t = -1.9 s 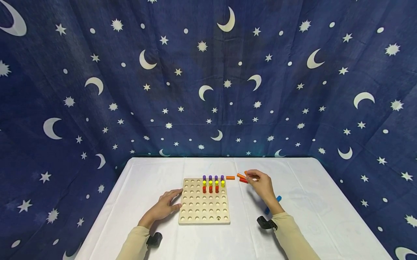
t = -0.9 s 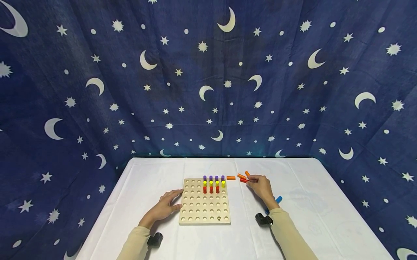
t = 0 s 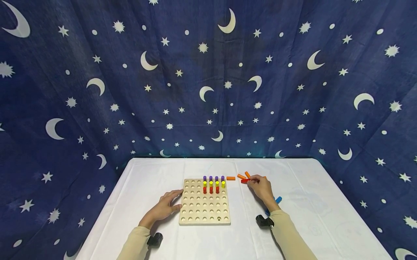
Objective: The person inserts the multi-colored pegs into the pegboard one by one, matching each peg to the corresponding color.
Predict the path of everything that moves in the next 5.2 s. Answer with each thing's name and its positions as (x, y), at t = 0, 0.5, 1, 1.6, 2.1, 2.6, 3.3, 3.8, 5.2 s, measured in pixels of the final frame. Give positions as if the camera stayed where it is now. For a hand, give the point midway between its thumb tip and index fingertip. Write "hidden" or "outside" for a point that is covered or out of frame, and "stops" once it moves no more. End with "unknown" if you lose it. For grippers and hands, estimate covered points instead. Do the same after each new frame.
red peg: (245, 181) (247, 182) (246, 182) (240, 183) (233, 185) (227, 186) (224, 189) stops
right hand: (251, 181) (251, 180) (249, 181) (242, 183) (235, 185) (228, 188) (225, 189) (225, 191) (265, 182)

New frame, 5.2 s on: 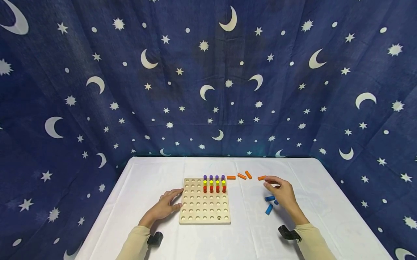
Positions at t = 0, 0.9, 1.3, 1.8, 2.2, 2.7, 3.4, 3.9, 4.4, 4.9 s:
blue peg: (276, 202) (276, 202) (278, 200) (276, 201) (275, 196) (270, 189) (255, 186) (244, 187) (235, 188) (227, 191)
right hand: (266, 181) (282, 196) (283, 200) (283, 201) (281, 196) (276, 188) (258, 184) (247, 185) (237, 187) (228, 191)

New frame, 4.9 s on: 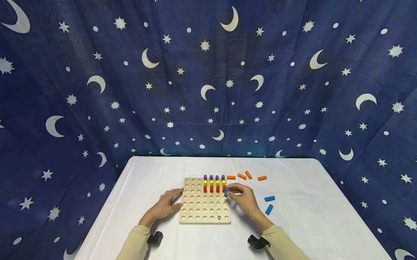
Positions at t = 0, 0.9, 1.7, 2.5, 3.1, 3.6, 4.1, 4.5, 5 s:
blue peg: (227, 191) (210, 193) (205, 193) stops
right hand: (228, 191) (211, 193) (205, 195) (215, 189) (234, 181) (249, 182) (259, 185) (268, 188) (277, 196)

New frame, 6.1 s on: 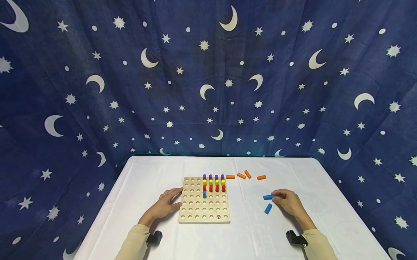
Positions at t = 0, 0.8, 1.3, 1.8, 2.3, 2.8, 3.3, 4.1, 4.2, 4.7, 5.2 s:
blue peg: (268, 197) (262, 188) (254, 188) (242, 189) (229, 190) (218, 193) (212, 194) stops
right hand: (276, 198) (267, 185) (256, 186) (243, 188) (229, 191) (218, 193) (212, 194) (213, 194) (215, 192) (231, 186) (248, 187)

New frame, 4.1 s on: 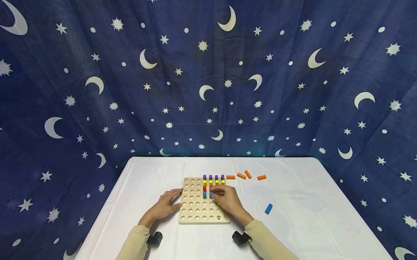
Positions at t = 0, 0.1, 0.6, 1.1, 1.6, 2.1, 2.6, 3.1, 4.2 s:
blue peg: (268, 209) (268, 209) (268, 209) (268, 209) (268, 209) (268, 209) (269, 209) (267, 209) (258, 198)
right hand: (213, 194) (215, 193) (231, 186) (248, 187) (263, 192) (273, 198) (273, 205) (272, 208) (262, 195)

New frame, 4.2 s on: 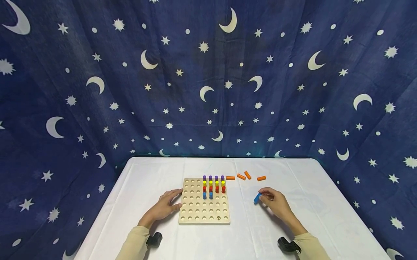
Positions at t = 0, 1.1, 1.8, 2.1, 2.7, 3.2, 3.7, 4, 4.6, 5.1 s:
blue peg: (257, 199) (235, 193) (223, 194) (220, 194) stops
right hand: (261, 196) (236, 194) (224, 195) (221, 195) (218, 196) (222, 192) (239, 181) (252, 178) (265, 177) (267, 176)

